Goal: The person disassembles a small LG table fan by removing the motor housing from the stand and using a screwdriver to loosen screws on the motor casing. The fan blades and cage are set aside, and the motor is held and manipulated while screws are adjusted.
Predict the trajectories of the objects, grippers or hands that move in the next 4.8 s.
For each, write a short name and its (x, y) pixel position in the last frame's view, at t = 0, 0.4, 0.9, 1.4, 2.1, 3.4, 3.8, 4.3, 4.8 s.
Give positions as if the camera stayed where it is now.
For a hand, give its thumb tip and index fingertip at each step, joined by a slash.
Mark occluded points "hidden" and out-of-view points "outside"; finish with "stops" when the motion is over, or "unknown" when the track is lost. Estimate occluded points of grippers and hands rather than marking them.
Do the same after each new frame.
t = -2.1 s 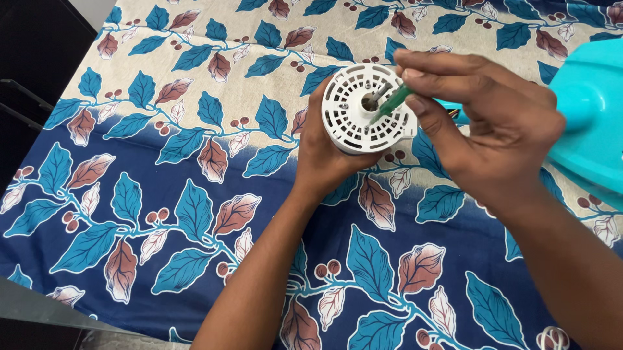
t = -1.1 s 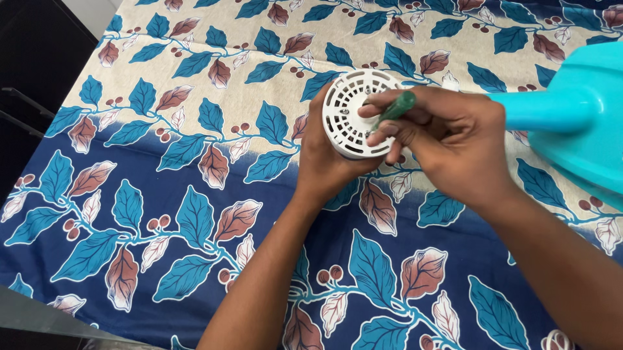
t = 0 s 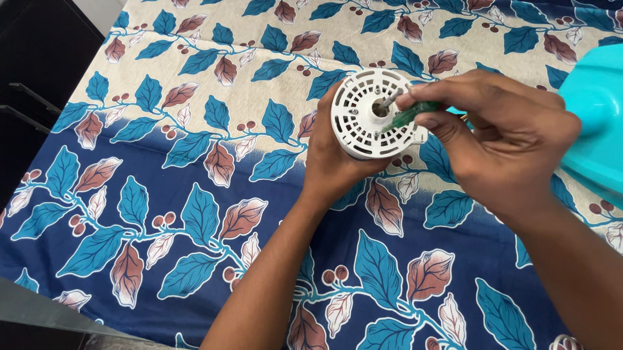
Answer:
green-handled screwdriver: (406, 117) (416, 118) (412, 111) (416, 111) (418, 114) (412, 119) (434, 91) (444, 79) (444, 82)
right hand: (422, 115)/(425, 92) (407, 127)/(440, 81) (427, 106)/(434, 79) (430, 106)/(446, 80) (425, 116)/(445, 88) (411, 125)/(429, 100) (453, 80)/(474, 59) (475, 61)/(467, 48) (472, 61)/(468, 52)

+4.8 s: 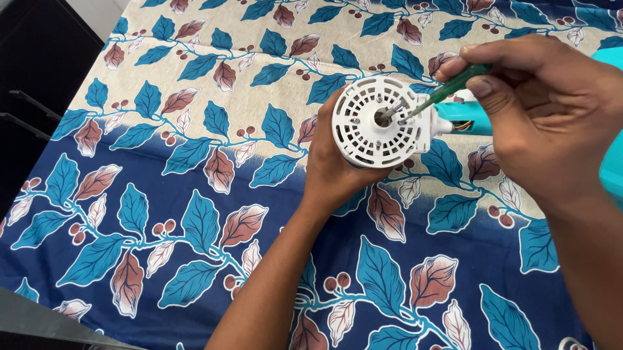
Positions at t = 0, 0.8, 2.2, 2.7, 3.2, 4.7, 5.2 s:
green-handled screwdriver: (443, 92) (442, 98) (410, 97) (425, 101) (417, 105) (417, 117) (424, 125)
right hand: (472, 71)/(468, 62) (472, 108)/(452, 81) (433, 101)/(450, 76) (445, 113)/(450, 79) (430, 103)/(473, 87) (429, 110)/(452, 115) (438, 139)/(428, 107)

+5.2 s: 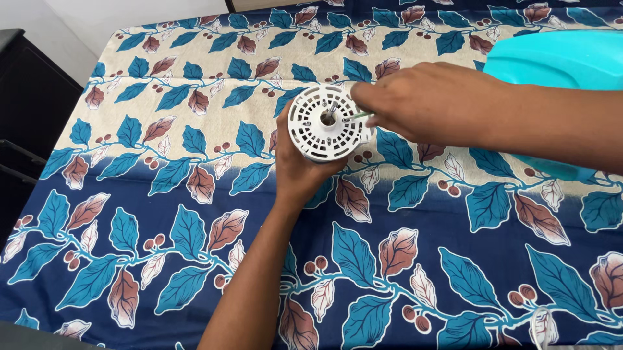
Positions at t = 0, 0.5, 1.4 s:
right hand: (375, 124)/(364, 100) (383, 105)/(364, 98) (387, 105)/(362, 105)

